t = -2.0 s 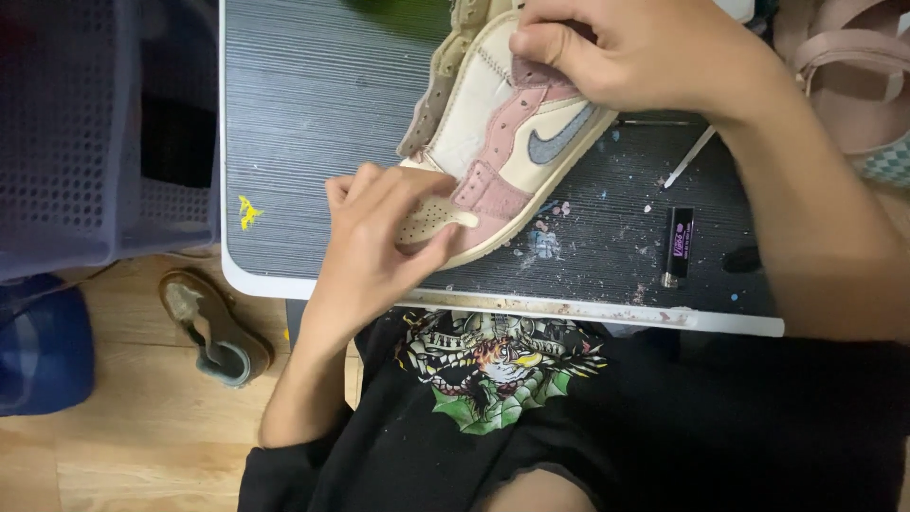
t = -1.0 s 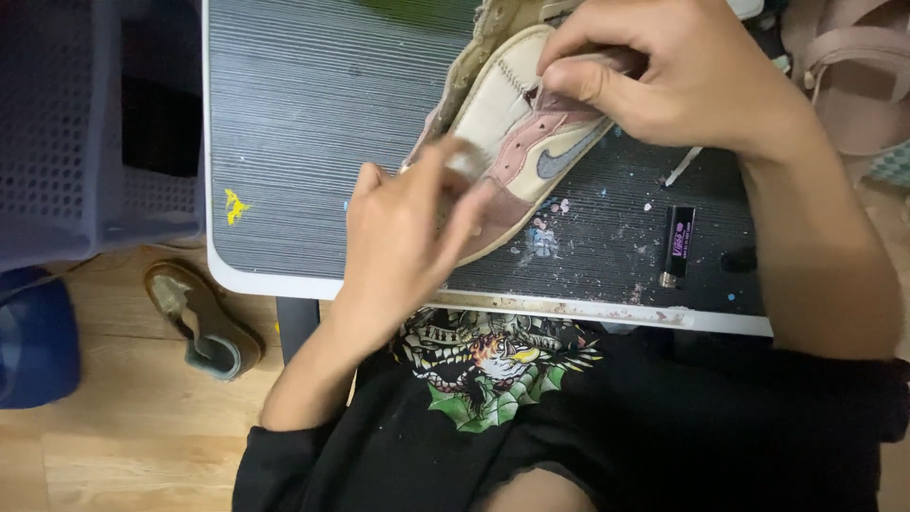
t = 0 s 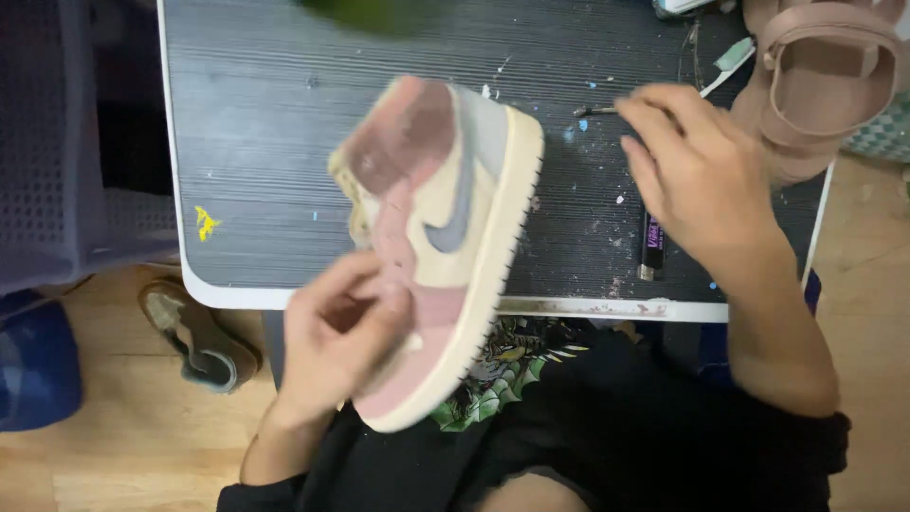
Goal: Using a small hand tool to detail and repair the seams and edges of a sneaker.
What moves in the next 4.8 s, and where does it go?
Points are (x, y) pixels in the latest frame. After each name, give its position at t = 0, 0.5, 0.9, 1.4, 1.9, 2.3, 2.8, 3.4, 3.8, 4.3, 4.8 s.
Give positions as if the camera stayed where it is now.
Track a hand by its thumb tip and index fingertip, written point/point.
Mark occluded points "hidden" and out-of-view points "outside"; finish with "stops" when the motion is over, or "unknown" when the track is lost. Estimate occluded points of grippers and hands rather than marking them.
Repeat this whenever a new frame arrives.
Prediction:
pink and cream high-top sneaker: (438, 249) (478, 262) (475, 252) (466, 243) stops
thin metal hand tool: (611, 110) (639, 97) (580, 175) (485, 303) (488, 299) (484, 297) (483, 293) (481, 299) (481, 293) (478, 300) (487, 301)
left hand: (408, 300)/(413, 268) (473, 344)/(467, 301) (474, 336)/(456, 315) (459, 336)/(422, 310) (445, 342)/(430, 308) (444, 343)/(431, 307) (447, 347)/(435, 306) stops
right hand: (637, 136)/(627, 106) (659, 127)/(667, 113) (527, 315)/(507, 306) (496, 307)/(507, 297) (497, 302)/(503, 292) (494, 299)/(502, 292) (491, 292)/(499, 287) (489, 299)/(500, 295) (490, 296)/(502, 289) (492, 295)/(502, 297) (497, 300)/(506, 291)

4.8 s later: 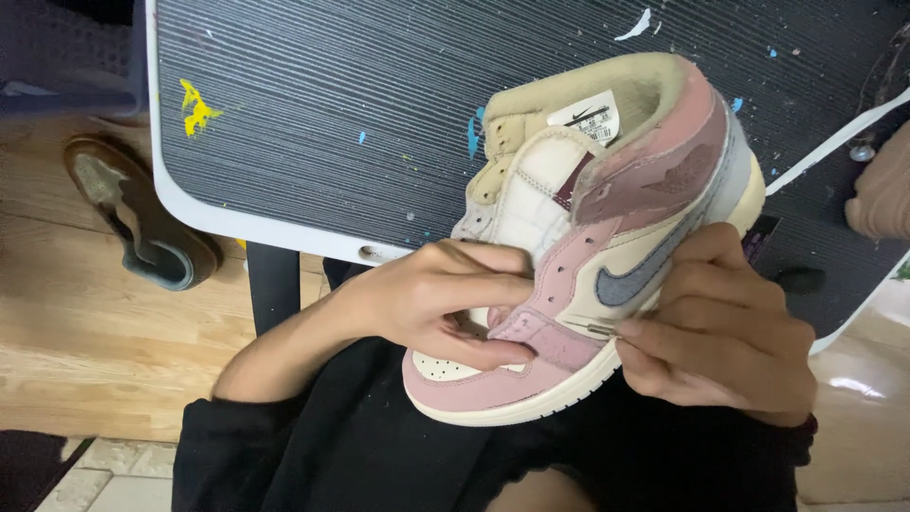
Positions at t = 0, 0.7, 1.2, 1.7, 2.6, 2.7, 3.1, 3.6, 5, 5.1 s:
pink and cream high-top sneaker: (587, 242) (585, 245) (594, 249) (608, 256) (613, 264) stops
thin metal hand tool: (607, 331) (691, 343) (718, 326) (847, 275) (753, 306) (752, 303) (747, 308) (747, 314) (649, 385) (640, 384)
left hand: (531, 361)/(530, 314) (532, 346)/(536, 307) (586, 317)/(593, 245) (580, 282)/(578, 260) (587, 313)/(581, 307) (584, 317)/(586, 307) (583, 318)/(593, 309) (583, 318)/(584, 310) (572, 312)/(603, 302) (572, 313)/(604, 303)
right hand: (605, 323)/(625, 319) (678, 359)/(663, 332) (689, 337)/(679, 314) outside/(813, 264) (728, 306)/(696, 295) (729, 303)/(698, 296) (726, 311)/(698, 302) (719, 305)/(695, 310) (654, 338)/(623, 293) (646, 353)/(620, 293)

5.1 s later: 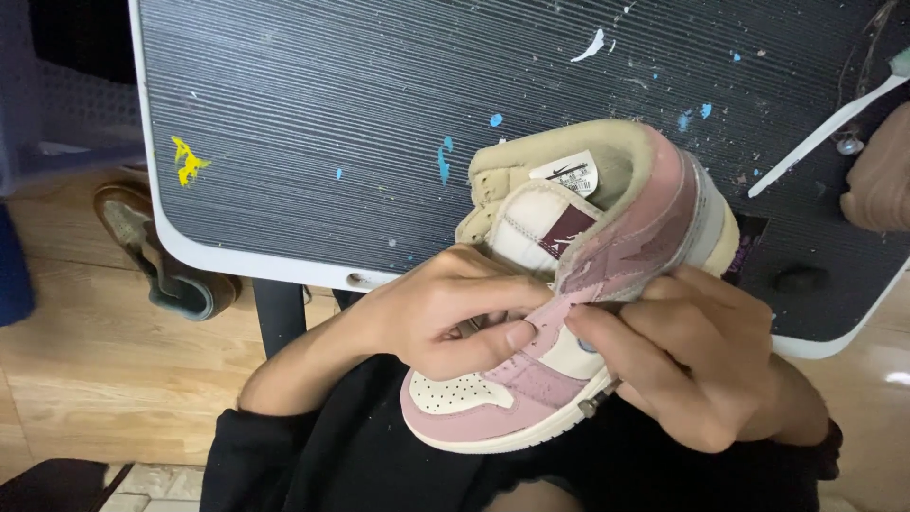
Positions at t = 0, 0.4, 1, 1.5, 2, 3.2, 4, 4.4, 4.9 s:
thin metal hand tool: (601, 397) (595, 399) (597, 415) (607, 397) (590, 404) (723, 383) (637, 365) (636, 367) (628, 371)
left hand: (530, 330)/(565, 318) (530, 331)/(571, 311) (527, 334)/(574, 304) (529, 335)/(570, 310) (525, 333)/(572, 304) (530, 329)/(550, 323) (528, 319)/(492, 332) stops
right hand: (606, 366)/(580, 307) (608, 326)/(581, 305) (594, 352)/(581, 324) (620, 374)/(593, 312) (588, 348)/(584, 304) (718, 379)/(679, 358) (592, 332)/(625, 341) (589, 334)/(627, 352) (583, 340)/(620, 361)

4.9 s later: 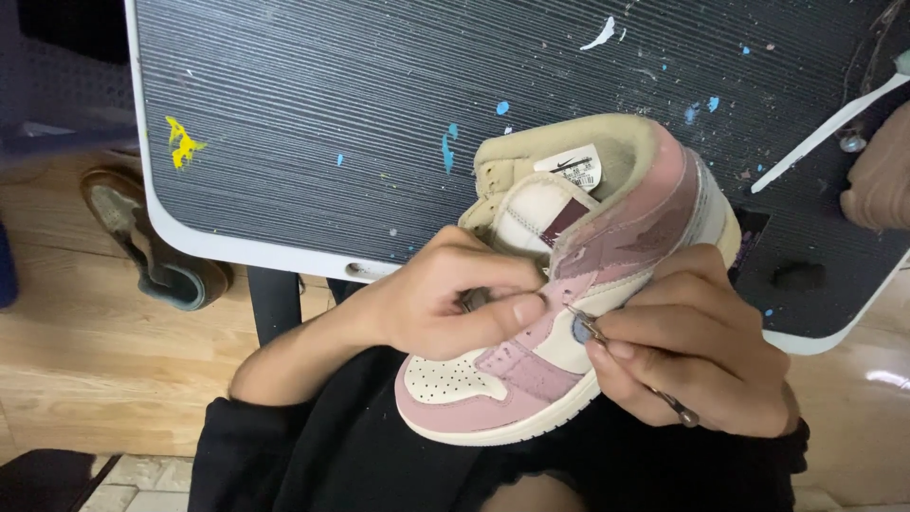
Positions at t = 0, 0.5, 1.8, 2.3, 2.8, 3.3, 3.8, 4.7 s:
thin metal hand tool: (631, 364) (649, 381) (678, 391) stops
left hand: (544, 308)/(492, 322) (563, 304)/(516, 329) (578, 320)/(564, 321) (551, 313)/(522, 336) (559, 307)/(524, 327) (533, 303)/(518, 330) (550, 317)/(517, 353) (572, 317)/(520, 343)
right hand: (586, 333)/(624, 355) (596, 346)/(638, 372) (635, 369)/(668, 371) stops

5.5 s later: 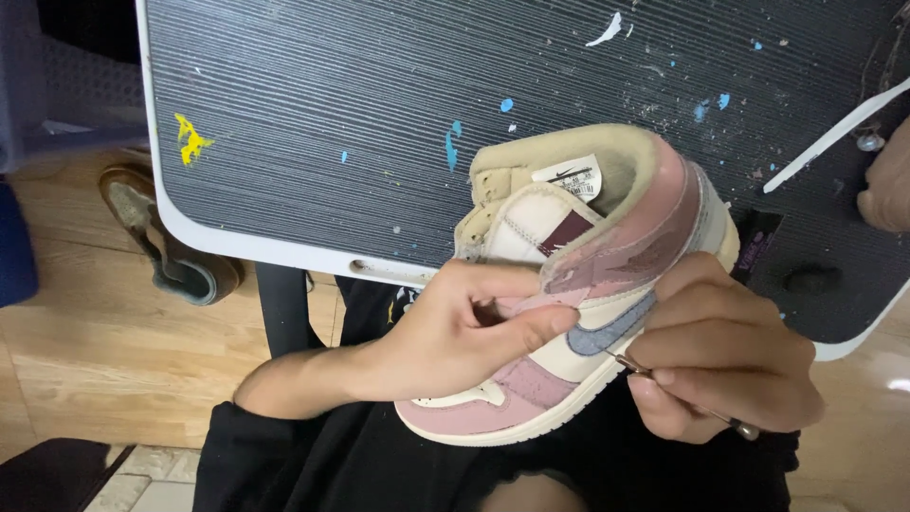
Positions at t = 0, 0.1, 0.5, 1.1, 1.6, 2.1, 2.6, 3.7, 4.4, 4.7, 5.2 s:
thin metal hand tool: (678, 391) (678, 391) (678, 391) (679, 391) (681, 392) (682, 390) (680, 392) (679, 391) (681, 381) (619, 370) (584, 360)
left hand: (570, 315)/(520, 345) (571, 320)/(503, 343) (571, 332)/(493, 339) (560, 317)/(548, 342) (550, 327)/(565, 333) (530, 320)/(521, 341) (544, 315)/(518, 345) (557, 330)/(549, 335) (530, 329)/(550, 334) (508, 326)/(563, 303) (482, 349)/(553, 303)
right hand: (635, 372)/(677, 377) (636, 375)/(681, 378) (636, 374)/(679, 378) (639, 373)/(680, 377) (640, 372)/(678, 376) (640, 373)/(683, 375) (640, 373)/(680, 377) (637, 372)/(681, 377) (611, 381)/(611, 362) (561, 339)/(559, 326) (574, 332)/(537, 328)

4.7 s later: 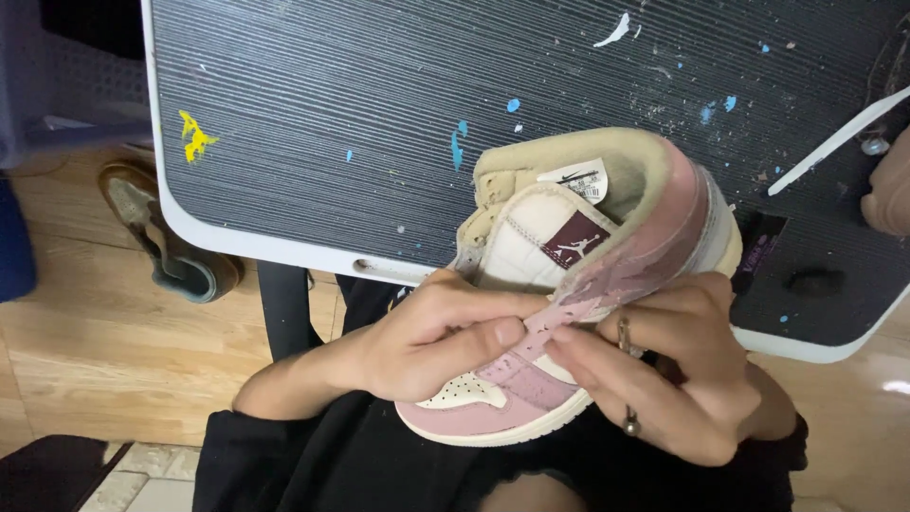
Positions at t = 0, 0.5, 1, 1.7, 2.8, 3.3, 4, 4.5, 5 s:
thin metal hand tool: (627, 373) (593, 363) (591, 366) (650, 411) (621, 367) (634, 375) (639, 391) (632, 372) (616, 365)
left hand: (517, 328)/(571, 305) (491, 351)/(562, 305) (482, 333)/(566, 300) (518, 334)/(567, 296) (524, 339)/(576, 300) stops
right hand: (569, 341)/(567, 328) (584, 335)/(545, 330) (577, 331)/(549, 332) (607, 346)/(603, 334) (608, 352)/(583, 327) (591, 330)/(580, 324) (621, 341)/(590, 332) (592, 343)/(575, 325) (606, 351)/(575, 334)

